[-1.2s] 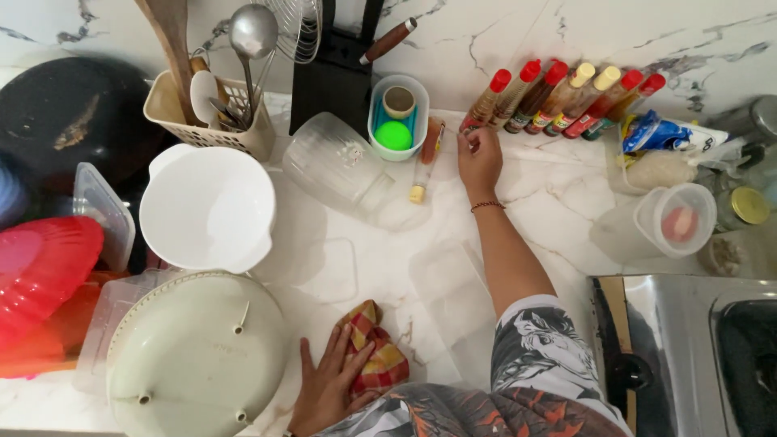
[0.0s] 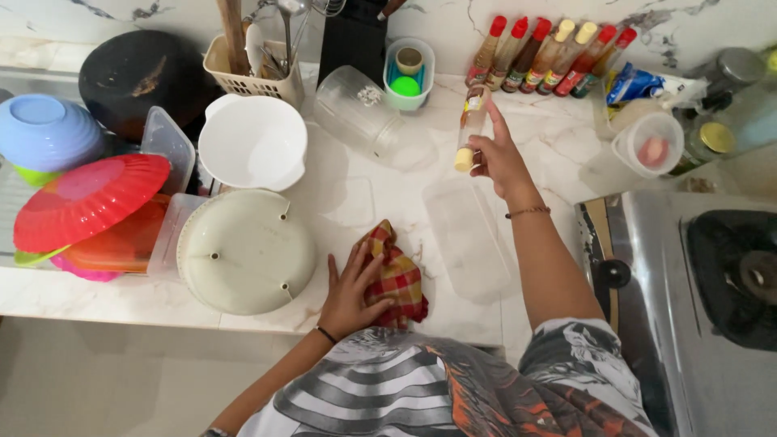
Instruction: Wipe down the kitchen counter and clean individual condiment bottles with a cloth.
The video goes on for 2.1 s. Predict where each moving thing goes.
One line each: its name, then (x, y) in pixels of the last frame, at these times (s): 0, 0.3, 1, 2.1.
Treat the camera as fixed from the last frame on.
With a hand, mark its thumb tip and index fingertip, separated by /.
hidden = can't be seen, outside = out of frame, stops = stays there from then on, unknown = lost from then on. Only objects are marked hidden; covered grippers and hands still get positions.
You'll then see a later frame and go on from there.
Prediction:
clear condiment bottle with yellow cap: (471, 126) (414, 266) (326, 333) (276, 309)
red and yellow checkered cloth: (395, 279) (391, 290) (392, 282) (336, 318)
left hand: (390, 303)/(381, 256) (396, 323)/(379, 284) (325, 357)/(326, 324) (281, 320)/(282, 288)
right hand: (473, 141)/(487, 103) (425, 282)/(432, 231) (401, 297)/(410, 294) (330, 347)/(349, 330)

